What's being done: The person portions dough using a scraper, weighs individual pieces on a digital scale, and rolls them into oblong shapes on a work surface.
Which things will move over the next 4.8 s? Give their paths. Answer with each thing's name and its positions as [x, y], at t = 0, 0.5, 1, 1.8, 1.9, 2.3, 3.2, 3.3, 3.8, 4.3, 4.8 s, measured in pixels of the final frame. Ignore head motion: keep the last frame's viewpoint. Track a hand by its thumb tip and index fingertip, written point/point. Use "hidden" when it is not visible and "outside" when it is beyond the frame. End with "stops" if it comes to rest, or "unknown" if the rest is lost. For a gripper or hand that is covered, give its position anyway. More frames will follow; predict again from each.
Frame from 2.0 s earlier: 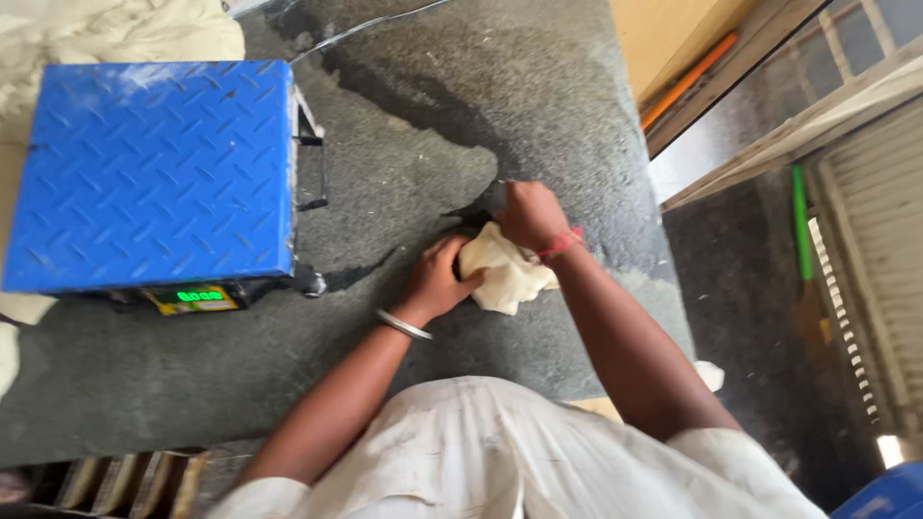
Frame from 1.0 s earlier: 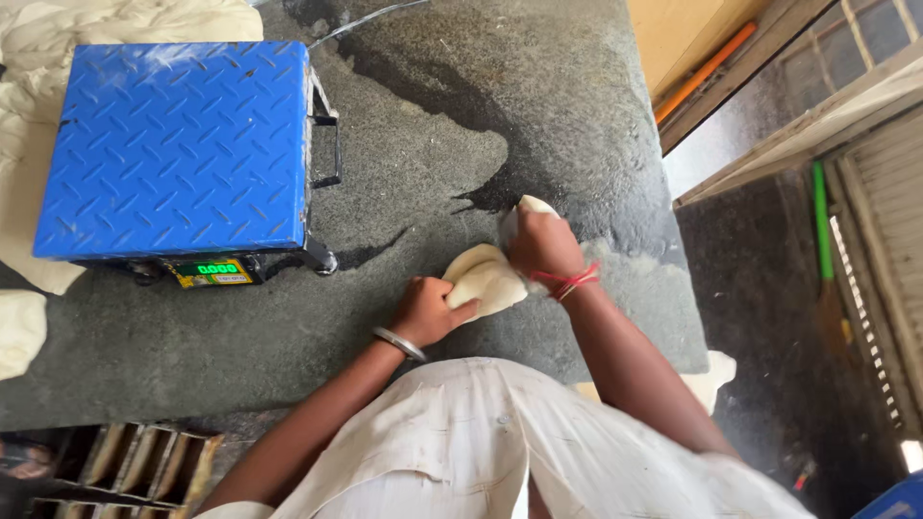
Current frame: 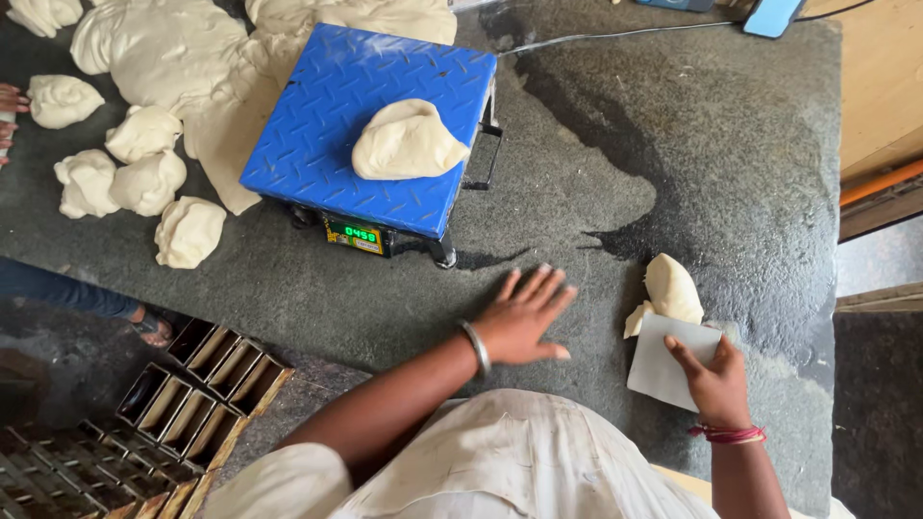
large piece of dough: [407, 143] [407, 143] [407, 143] [400, 137] [404, 145] [391, 155] [425, 155] stops
flat metal dough scraper: [671, 362] [676, 367] [677, 351] [681, 352] [680, 353] [483, 236] [727, 422] [739, 424] [703, 387] [712, 387] [696, 391]
left hand: [568, 365]/[579, 293] [571, 338]/[574, 279] [564, 327]/[566, 278] [456, 206]/[453, 204] [437, 241]/[437, 235] [417, 253]/[414, 241] [449, 243]/[432, 221] [455, 237]/[451, 220] [638, 360]/[655, 309] [528, 371]/[539, 324] [526, 368]/[534, 326]
right hand: [669, 343]/[681, 335] [681, 347]/[697, 342] [684, 330]/[696, 329] [690, 334]/[703, 332] [685, 340]/[698, 336] [478, 242]/[471, 224] [738, 400]/[751, 393] [744, 402]/[749, 404] [710, 371]/[722, 368] [720, 366]/[732, 367] [714, 377]/[720, 375]

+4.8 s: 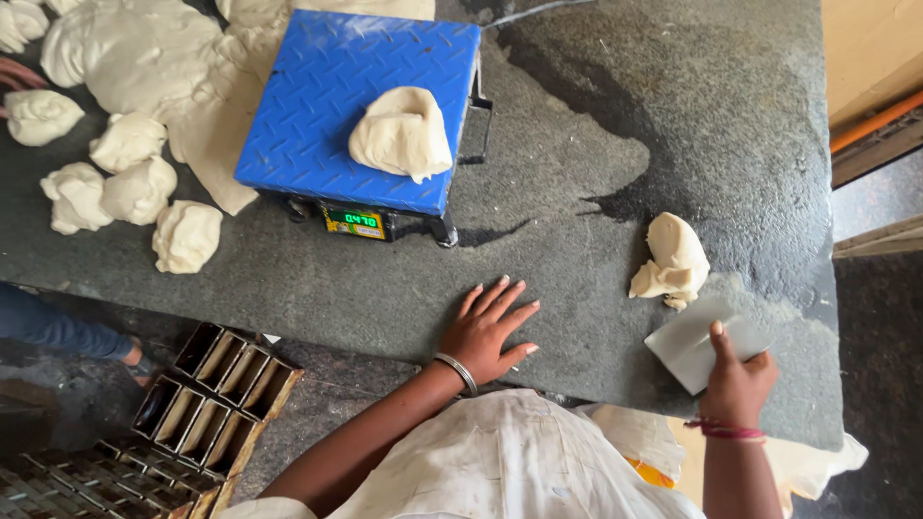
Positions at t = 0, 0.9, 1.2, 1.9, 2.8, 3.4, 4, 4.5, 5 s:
large piece of dough: [401, 136] [382, 125] [357, 145] [381, 126] [396, 149] [396, 149] [403, 123] outside hidden
flat metal dough scraper: [699, 343] [541, 233] [429, 139] [586, 266] [757, 347] [745, 343] [745, 335] [742, 319] [740, 303]
tiny scrap of dough: hidden hidden hidden [420, 252] [502, 339] [633, 244] [620, 234] stops
left hand: [530, 339]/[533, 298] [420, 202]/[421, 195] [400, 221]/[398, 211] [409, 258]/[404, 250] [508, 338]/[505, 327] [635, 271]/[627, 264] [435, 140]/[396, 99] [89, 19]/outside outside
right hand: [716, 327]/[722, 325] [533, 225]/[542, 210] [427, 157]/[414, 132] [575, 263]/[575, 239] [766, 326]/[779, 321] [755, 324]/[767, 320] [752, 320]/[761, 325] unknown

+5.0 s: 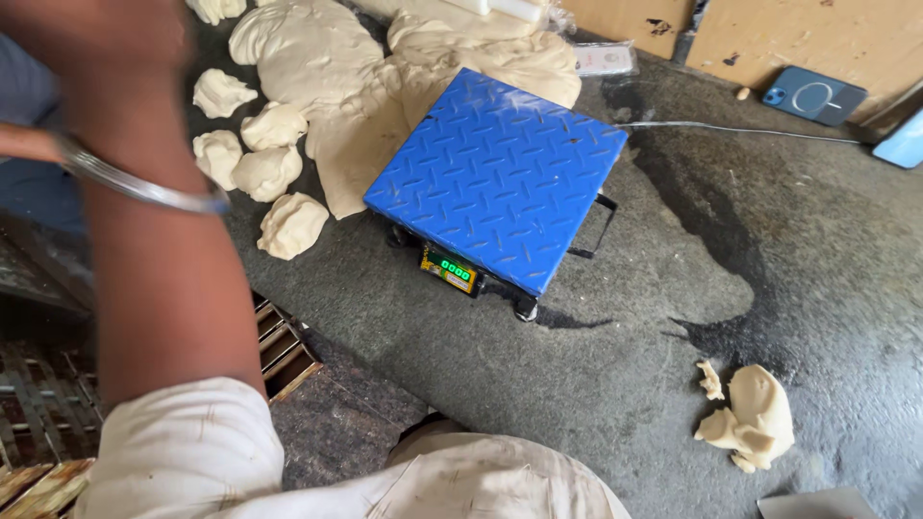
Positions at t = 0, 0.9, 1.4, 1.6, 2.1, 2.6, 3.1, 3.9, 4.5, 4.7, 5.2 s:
smaller oblong piece of dough: [754, 417] [762, 419] [647, 413] [647, 413] [718, 412] [733, 357] [677, 342] [651, 428] [652, 395] [659, 381] [622, 418]
flat metal dough scraper: [818, 507] outside [806, 507] stops
left hand: [320, 46]/[292, 15] [755, 459]/[788, 399] [561, 438]/[602, 390] [516, 395]/[523, 346] [526, 396]/[523, 340] [527, 401]/[525, 346] [525, 401]/[523, 348] [530, 401]/[530, 349] [523, 396]/[522, 343] stops
right hand: [805, 465]/[813, 507] outside [823, 511]/outside [639, 431]/[681, 405] [727, 371]/[725, 381] [656, 380]/[672, 383] [655, 329]/[678, 299] [642, 396]/[639, 410] [624, 407]/[638, 408] [652, 347]/[660, 349] [616, 401]/[641, 409]

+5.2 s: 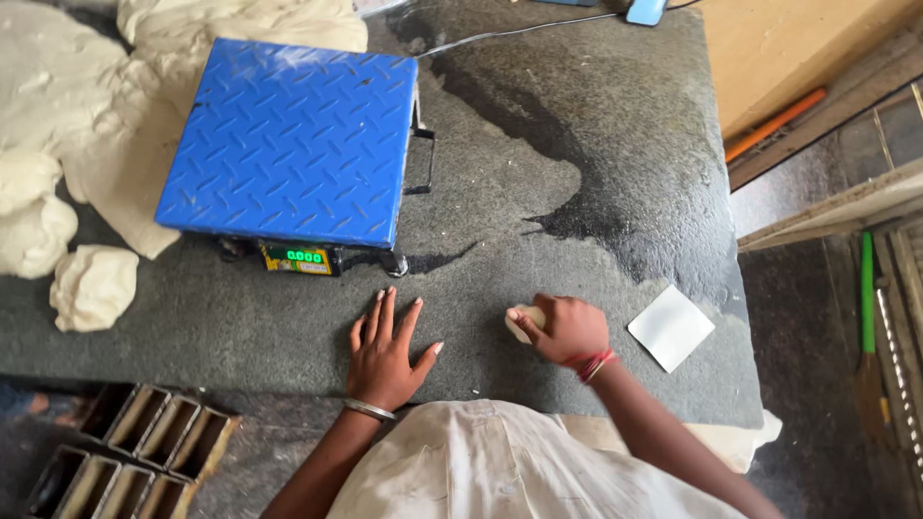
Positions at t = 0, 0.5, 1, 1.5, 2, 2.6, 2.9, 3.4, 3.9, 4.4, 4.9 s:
smaller oblong piece of dough: [528, 323] [698, 234] [525, 277] [512, 265] [511, 289] [535, 293] [537, 296] [537, 296] [537, 296] [554, 257] [559, 279]
right hand: [516, 310]/[540, 307] [573, 244]/[580, 239] [516, 246]/[511, 241] [494, 266]/[508, 245] [493, 298]/[516, 278] [487, 266]/[501, 211] [574, 255]/[591, 200] [620, 293]/[615, 258] [562, 277]/[555, 256] [566, 245]/[556, 230] [600, 295]/[658, 245]

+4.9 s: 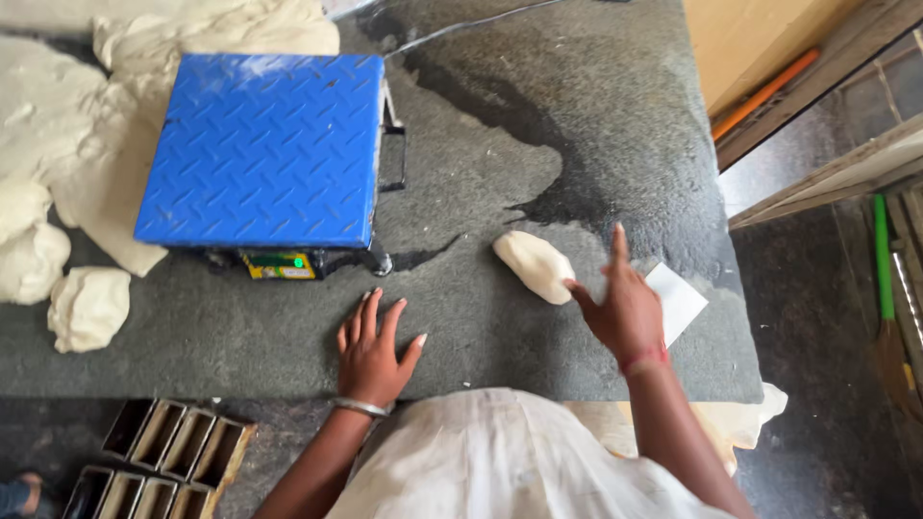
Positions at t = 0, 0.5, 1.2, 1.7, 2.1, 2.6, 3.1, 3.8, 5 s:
smaller oblong piece of dough: [535, 265] [537, 270] [303, 136] [284, 160] stops
left hand: [419, 338]/[399, 301] [510, 279]/[520, 242] [271, 161]/[240, 136] [462, 342]/[472, 291] [475, 333]/[484, 288] [476, 331]/[483, 284] [466, 332]/[472, 288] [466, 321]/[472, 280] [464, 313]/[463, 275]
right hand: [576, 279]/[631, 225] [644, 319]/[689, 296] [645, 308]/[693, 286] [646, 302]/[696, 285] [648, 304]/[699, 289] [643, 303]/[688, 279] [640, 299]/[692, 273] [642, 296]/[693, 273] [659, 302]/[698, 279]

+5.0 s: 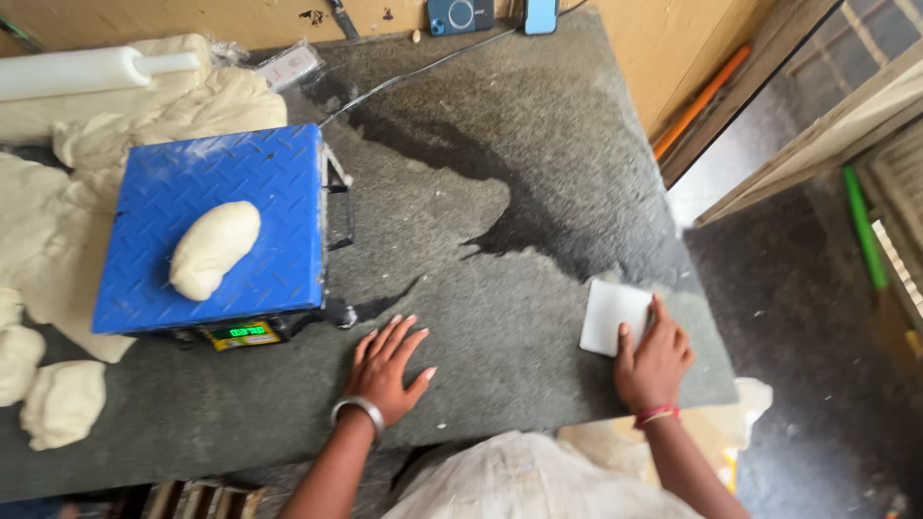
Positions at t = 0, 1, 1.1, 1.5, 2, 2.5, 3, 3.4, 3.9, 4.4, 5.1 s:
left hand: [431, 370]/[425, 330] [410, 356]/[391, 321] [410, 354]/[391, 320] [411, 353]/[392, 320] [387, 352]/[384, 337] [378, 351]/[374, 336] [382, 355]/[358, 335] [436, 367]/[400, 340] [450, 374]/[422, 346] [458, 380]/[438, 361] [440, 358]/[432, 330]
right hand: [628, 327]/[663, 298] [607, 337]/[658, 303] [608, 338]/[660, 304] [611, 338]/[662, 305] [614, 335]/[662, 302] stops

